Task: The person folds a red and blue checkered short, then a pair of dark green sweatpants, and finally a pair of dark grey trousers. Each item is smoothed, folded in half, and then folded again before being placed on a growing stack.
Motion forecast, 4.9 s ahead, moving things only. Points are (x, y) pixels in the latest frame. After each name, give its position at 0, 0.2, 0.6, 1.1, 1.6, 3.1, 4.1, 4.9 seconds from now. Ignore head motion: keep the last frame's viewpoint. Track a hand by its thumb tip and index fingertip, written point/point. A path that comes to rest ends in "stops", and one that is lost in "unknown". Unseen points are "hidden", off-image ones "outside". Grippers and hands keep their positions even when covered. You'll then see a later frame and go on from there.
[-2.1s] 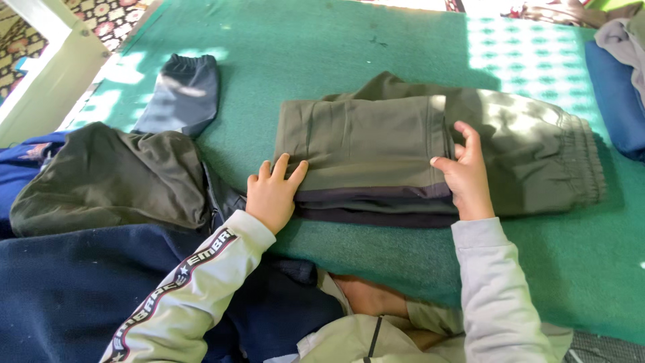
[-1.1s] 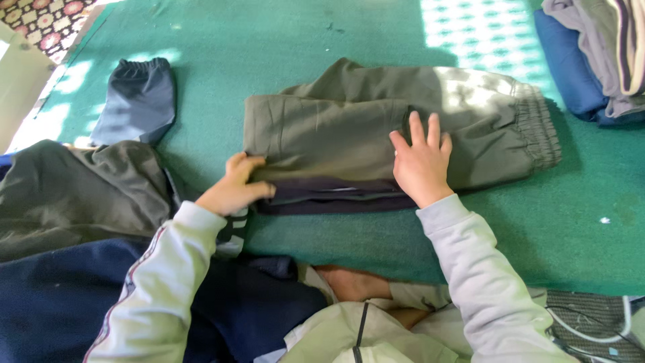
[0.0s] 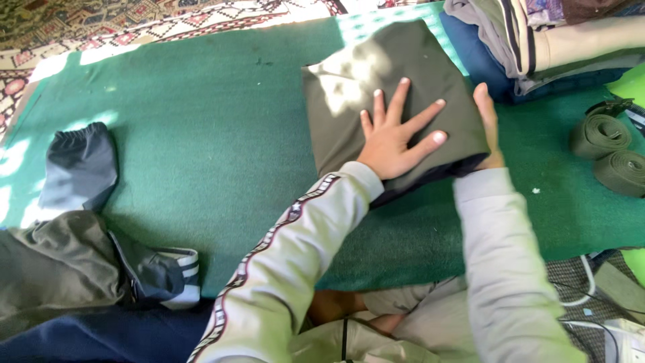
olive green sweatpants: (391, 106) (391, 119) (393, 125) (384, 129) (380, 144) (383, 34) (388, 34) (388, 34)
left hand: (441, 144)/(439, 108) (464, 150)/(457, 117) (398, 141)/(389, 110) (371, 158)/(351, 130) (334, 145)/(335, 141) (366, 65)/(346, 45) (371, 123)/(354, 96) (219, 130)/(176, 105)
right hand: (472, 88)/(436, 80) (456, 119)/(453, 113) (464, 98)/(470, 90) (456, 121)/(465, 115) (438, 135)/(438, 142) (430, 38)/(447, 18) (399, 114)/(420, 96) (245, 112)/(266, 87)

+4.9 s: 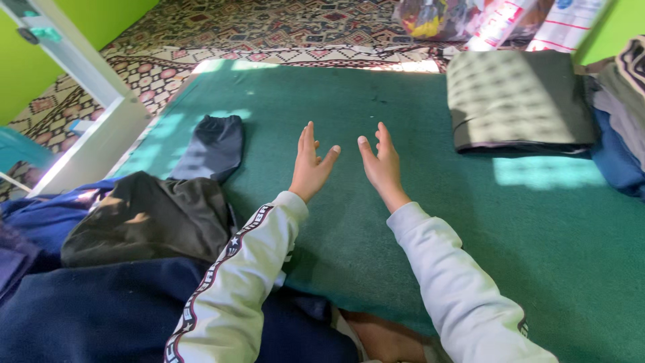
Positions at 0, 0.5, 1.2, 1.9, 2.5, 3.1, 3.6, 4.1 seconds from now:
dark grey trousers: (149, 222) (149, 222) (165, 200) (227, 191) (257, 193) (335, 170) (409, 211) (393, 218)
left hand: (338, 149)/(309, 121) (170, 192)/(124, 167) (136, 196)/(127, 185) (266, 158)/(268, 147) (278, 150)/(273, 123) (343, 199)/(340, 174) (372, 219)/(383, 204) (364, 195)/(369, 169)
right hand: (361, 140)/(382, 123) (212, 190)/(231, 148) (205, 220)/(215, 174) (286, 183)/(299, 192) (332, 162)/(340, 157) (445, 161)/(442, 141) (568, 167)/(557, 157) (547, 197)/(566, 173)

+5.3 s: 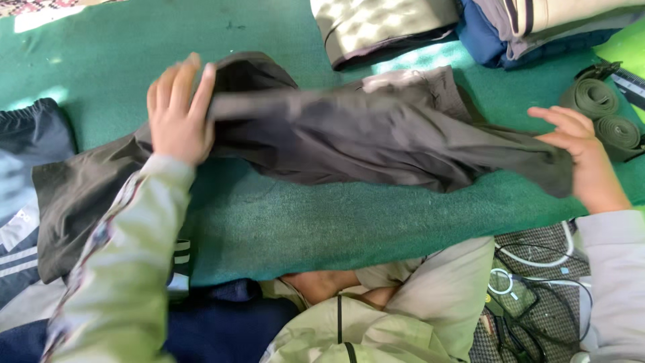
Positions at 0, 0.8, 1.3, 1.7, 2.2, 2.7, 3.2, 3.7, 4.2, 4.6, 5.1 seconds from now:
olive green sweatpants: (385, 25) (385, 25) (385, 25) (371, 7) (359, 7) (368, 24) stops
dark grey trousers: (302, 131) (313, 187) (324, 187) (338, 177) (338, 177) (322, 184) (312, 178) (308, 168) (308, 153) (310, 157) (307, 148)
left hand: (207, 117)/(211, 81) (285, 83)/(264, 55) (319, 66)/(296, 70) (342, 49)/(321, 53) (330, 41)/(311, 44) (278, 122)/(264, 107) (293, 127)/(290, 95) (301, 235)/(303, 211) (202, 98)/(162, 75) (187, 101)/(165, 107) (174, 103)/(164, 118)
right hand: (536, 163)/(528, 147) (425, 105)/(452, 90) (414, 95)/(443, 78) (414, 42)/(414, 48) (396, 44)/(398, 44) (427, 89)/(432, 68) (416, 99)/(426, 69) (404, 187)/(395, 163) (431, 81)/(467, 71) (434, 74)/(445, 61) (427, 60)/(445, 34)

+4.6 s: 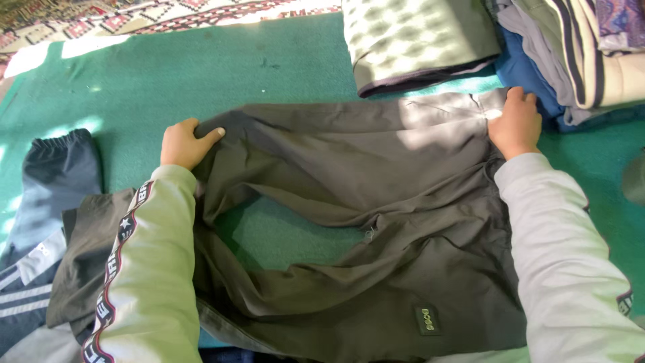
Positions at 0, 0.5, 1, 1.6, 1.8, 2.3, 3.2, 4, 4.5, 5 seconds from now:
dark grey trousers: (348, 207) (347, 200) (323, 244) (258, 212) (244, 207) (267, 190) (251, 201) (188, 244) (215, 205) (267, 203)
grey-blue track jacket with white stripes: (35, 262) (35, 262) (35, 262) (35, 262) outside (47, 313) outside stops
left hand: (221, 133)/(198, 136) (208, 133)/(196, 146) (130, 223)/(111, 220) (66, 194)/(49, 189) (60, 237)/(24, 234) outside (92, 171)/(111, 174) (77, 326)/(81, 328) (98, 128)/(92, 109) (98, 192)/(75, 187)
right hand: (495, 115)/(511, 101) (492, 102)/(519, 76) (280, 127)/(276, 87) (120, 180)/(109, 150) (134, 149)/(133, 146) (190, 132)/(193, 131) (142, 94)/(130, 85) (126, 83)/(111, 74) (146, 52)/(135, 56) (159, 240)/(134, 189)

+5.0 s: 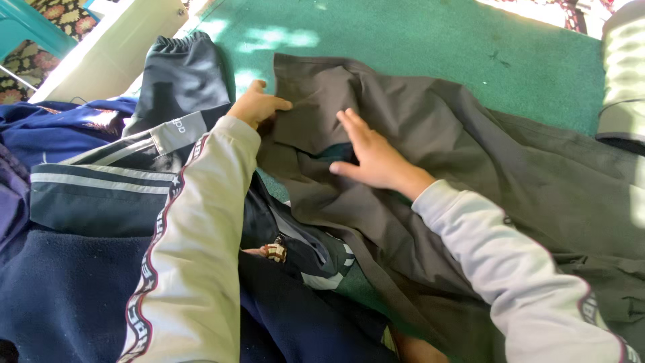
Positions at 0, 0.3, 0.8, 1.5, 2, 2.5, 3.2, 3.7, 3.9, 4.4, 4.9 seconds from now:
dark grey trousers: (474, 187) (486, 201) (487, 201) (481, 195) (506, 233) (506, 233) (467, 212) (488, 231) stops
left hand: (286, 100)/(266, 87) (243, 96)/(240, 86) (333, 84)/(335, 76) (387, 95)/(390, 68) (377, 171)/(384, 137) (366, 189)/(373, 147) (417, 188)/(430, 157) (420, 185)/(432, 150) (422, 171)/(427, 134) (422, 165)/(420, 133) (611, 202)/(620, 182)
right hand: (336, 167)/(341, 113) (327, 187)/(314, 147) (503, 110)/(509, 98) (483, 125)/(497, 104) (444, 217)/(435, 185) (473, 153)/(474, 128) (468, 97)/(469, 90) (442, 119)/(442, 93) (477, 150)/(483, 118) (576, 222)/(593, 187) (574, 235)/(594, 209)

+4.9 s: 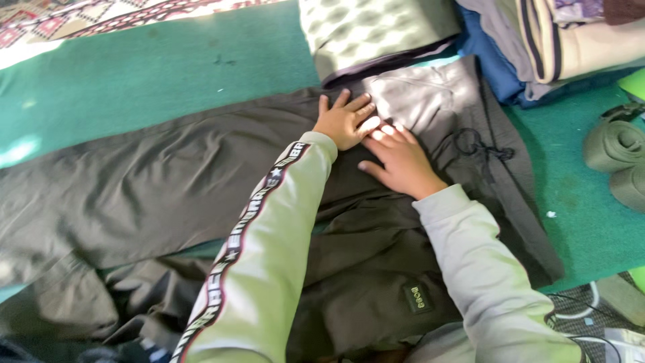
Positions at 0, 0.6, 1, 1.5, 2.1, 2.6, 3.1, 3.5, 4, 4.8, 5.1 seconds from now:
dark grey trousers: (328, 202) (328, 202) (328, 202) (328, 202) (328, 202) (275, 172) (234, 181) (231, 184) (285, 198) (311, 225) (310, 217)
left hand: (374, 125)/(374, 105) (359, 119)/(360, 95) (282, 162)/(274, 134) (132, 218)/(99, 194) (73, 238)/(26, 225) (32, 239)/(3, 249) (4, 254)/outside (1, 259)/outside (3, 263)/outside (253, 279)/(246, 245) (262, 280)/(247, 266)
right hand: (361, 166)/(362, 138) (356, 178)/(352, 144) (362, 175)/(357, 142) (309, 165)/(313, 130) (158, 192)/(152, 156) (111, 156)/(106, 148) (62, 209)/(49, 174) (44, 219)/(23, 197) (217, 134)/(207, 105) (446, 179)/(449, 146) (493, 197)/(516, 153)

